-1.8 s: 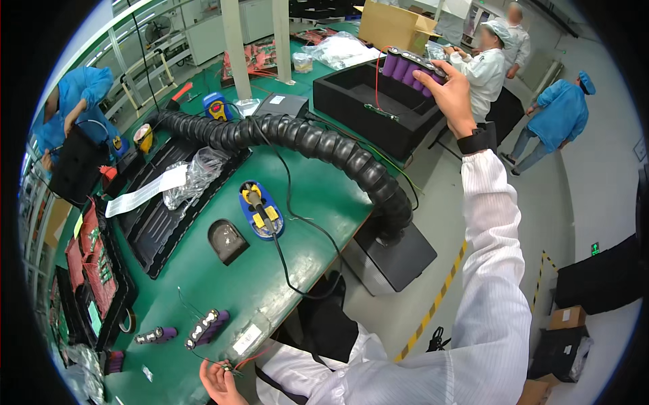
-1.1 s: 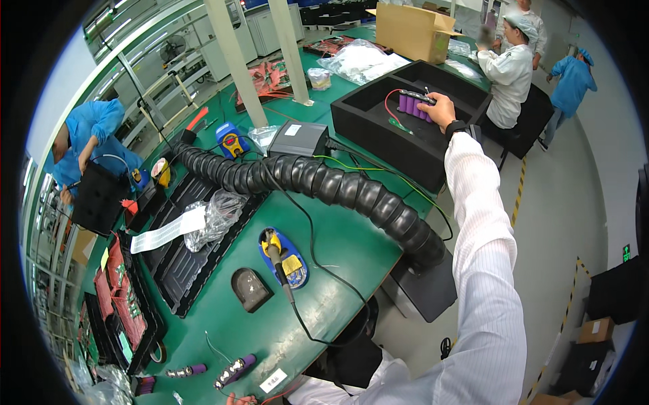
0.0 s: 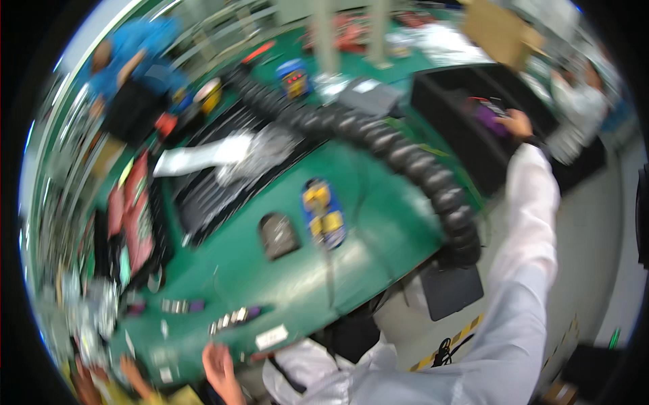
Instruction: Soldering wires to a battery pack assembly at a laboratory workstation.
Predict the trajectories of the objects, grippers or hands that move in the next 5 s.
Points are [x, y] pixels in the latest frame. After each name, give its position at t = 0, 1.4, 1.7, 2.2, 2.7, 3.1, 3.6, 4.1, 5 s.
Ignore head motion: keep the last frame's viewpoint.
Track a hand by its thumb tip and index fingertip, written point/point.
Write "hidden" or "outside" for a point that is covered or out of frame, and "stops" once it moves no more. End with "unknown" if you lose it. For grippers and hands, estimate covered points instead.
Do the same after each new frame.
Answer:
purple battery pack with wires and circuit board: [235, 319] [233, 317] [222, 323] [240, 312] [252, 306] [254, 317] [251, 308] [251, 311] [248, 315]
left hand: [227, 356]/[212, 343] [239, 327]/[235, 319] [212, 334]/[199, 317] [231, 321]/[219, 311] [242, 317]/[231, 307] [246, 325]/[236, 318] [247, 320]/[235, 309] [251, 323]/[233, 306] [236, 352]/[232, 347]
right hand: [497, 119]/[506, 114] [285, 336]/[280, 336] [287, 348]/[282, 351] [317, 336]/[315, 346] [286, 346]/[296, 352] [273, 356]/[282, 361] [266, 354]/[276, 360] [263, 357]/[273, 361] [297, 359]/[293, 353]

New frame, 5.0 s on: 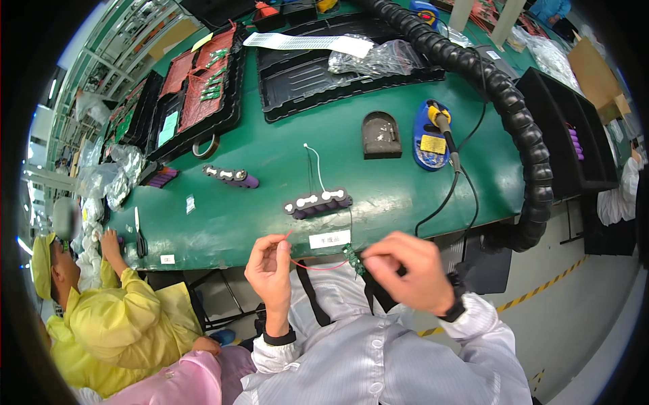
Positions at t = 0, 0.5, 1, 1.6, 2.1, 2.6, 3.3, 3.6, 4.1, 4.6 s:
purple battery pack with wires and circuit board: [575, 143] [575, 143] [575, 143] [564, 138] [564, 126] [601, 120] [574, 134] [571, 139] [571, 145] [572, 145]
left hand: [283, 243]/[282, 235] [270, 222]/[270, 215] [255, 216]/[259, 214] [257, 230]/[255, 225] [248, 227]/[246, 223] [245, 225]/[244, 219] [250, 228]/[245, 223] [252, 230]/[245, 226] [243, 232]/[239, 228] [242, 226]/[241, 223]
right hand: [373, 263]/[372, 255] [441, 237]/[439, 236] [586, 178]/[578, 176] [570, 139]/[572, 145] [567, 130]/[576, 131] [604, 130]/[610, 129] [574, 139]/[582, 142] [572, 149]/[577, 150] [577, 157]/[582, 156] [579, 154]/[588, 157]

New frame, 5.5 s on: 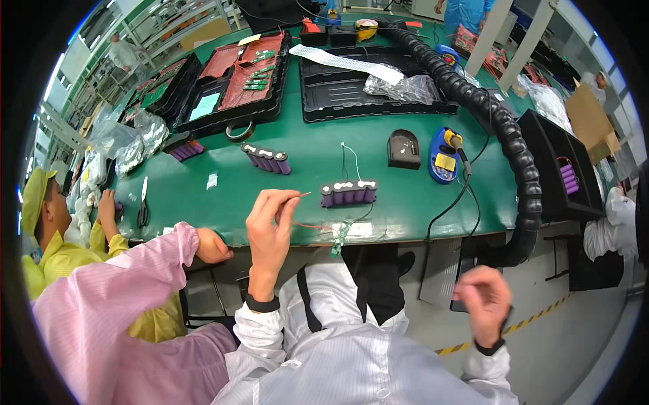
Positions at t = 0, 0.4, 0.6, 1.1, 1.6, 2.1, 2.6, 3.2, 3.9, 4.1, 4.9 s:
soldering iron: [462, 155] [462, 155] [466, 153] [476, 153] [477, 184] [436, 182] [431, 176] [439, 205] [364, 217] [362, 216] [357, 218]
left hand: [294, 200]/[294, 195] [305, 195]/[306, 193] [307, 193]/[307, 190] [308, 197]/[309, 190] [310, 198]/[311, 190] [312, 195]/[312, 187] [311, 199]/[311, 193] [312, 198]/[313, 191] [313, 202]/[315, 191] stops
right hand: [479, 282]/[481, 272] [425, 194]/[428, 180] [453, 145]/[463, 145] [465, 143]/[468, 139] [479, 186]/[480, 172] [427, 177]/[435, 160] [423, 171]/[428, 160] [434, 207]/[451, 194] [347, 231]/[366, 206] [347, 225]/[364, 209] [346, 222]/[357, 209]

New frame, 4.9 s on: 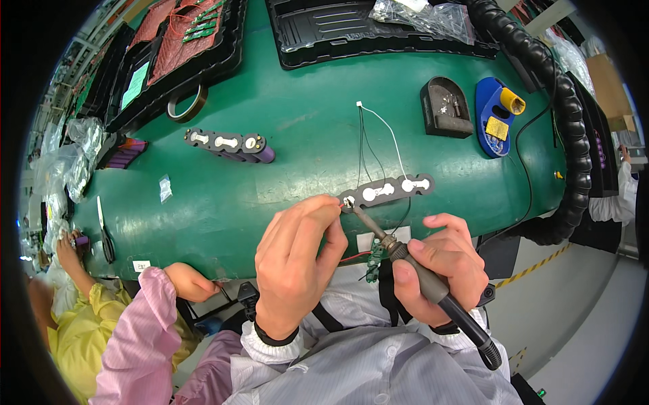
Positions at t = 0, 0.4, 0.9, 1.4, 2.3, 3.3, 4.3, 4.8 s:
soldering iron: [417, 271] [415, 268] [415, 269] [415, 267] [435, 269] [531, 176] [488, 205] [411, 203]
left hand: [326, 218]/[331, 209] [329, 222]/[332, 208] [328, 220]/[332, 207] [326, 220]/[331, 209] [323, 219]/[330, 208] [324, 219]/[331, 207] [345, 218]/[340, 208] [343, 220]/[338, 209]
right hand: [388, 259]/[411, 247] [385, 259]/[409, 245] [382, 260]/[408, 245] [382, 262]/[407, 245] [401, 268]/[435, 248] [529, 169]/[528, 153] [476, 238]/[477, 243] [364, 224]/[364, 239]

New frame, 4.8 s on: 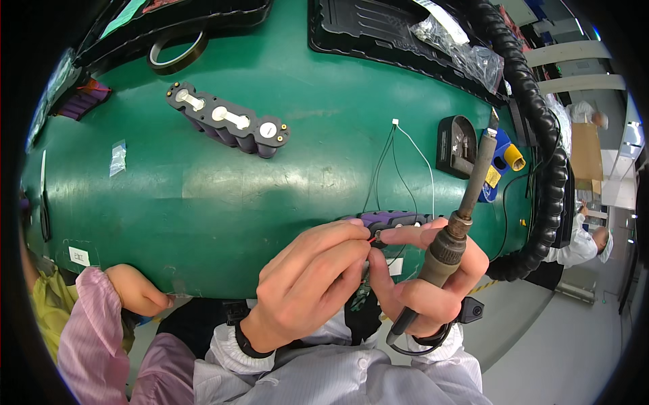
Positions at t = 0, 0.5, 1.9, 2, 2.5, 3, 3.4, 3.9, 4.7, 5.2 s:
purple battery pack with wires and circuit board: [402, 225] [402, 225] [394, 228] [392, 228] [384, 226] [386, 221] [381, 218] [389, 219] [382, 207] [378, 189]
soldering iron: [446, 251] [443, 254] [506, 262] [504, 262] [511, 262] [485, 209] [528, 223] [527, 190] stops
left hand: [354, 249]/[361, 240] [354, 249]/[361, 239] [337, 246]/[353, 233] [334, 246]/[352, 234] [323, 243]/[348, 235] [326, 243]/[336, 225] [343, 235]/[335, 187] [351, 237]/[344, 189] [327, 217]/[331, 210] [330, 220]/[321, 198]
right hand: [374, 256]/[384, 278] [370, 255]/[395, 292] [446, 263]/[479, 282] [447, 264]/[480, 281] [466, 269]/[489, 275] [475, 212]/[474, 196] [526, 216]/[521, 201] [515, 195]/[509, 173] [400, 225]/[407, 205] [390, 212]/[409, 191]

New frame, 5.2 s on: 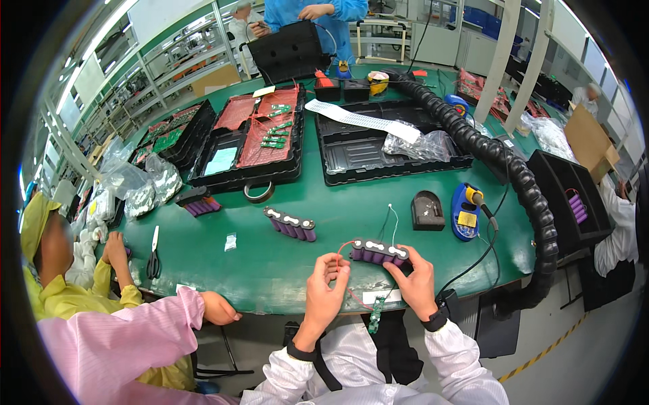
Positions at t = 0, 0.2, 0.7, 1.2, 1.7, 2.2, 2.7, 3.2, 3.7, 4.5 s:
purple battery pack with wires and circuit board: [380, 254] [379, 253] [386, 247] [399, 252] [402, 252] [405, 242] [404, 246] [400, 243] [406, 241] [400, 239]
left hand: [346, 269]/[341, 259] [361, 296]/[338, 266] [367, 318]/[344, 283] [385, 312]/[368, 280] [372, 318]/[371, 303] [379, 326]/[377, 309] [425, 365]/[429, 347] [400, 349]/[408, 344] [382, 332]/[388, 326] [359, 307]/[361, 287]
right hand: [387, 264]/[398, 249] [387, 264]/[396, 250] [393, 257]/[399, 250] [407, 267]/[419, 249] [410, 269]/[421, 250] [412, 261]/[419, 243] [410, 259]/[393, 253] [408, 257]/[386, 250] [413, 255]/[392, 248] [407, 256]/[404, 242]

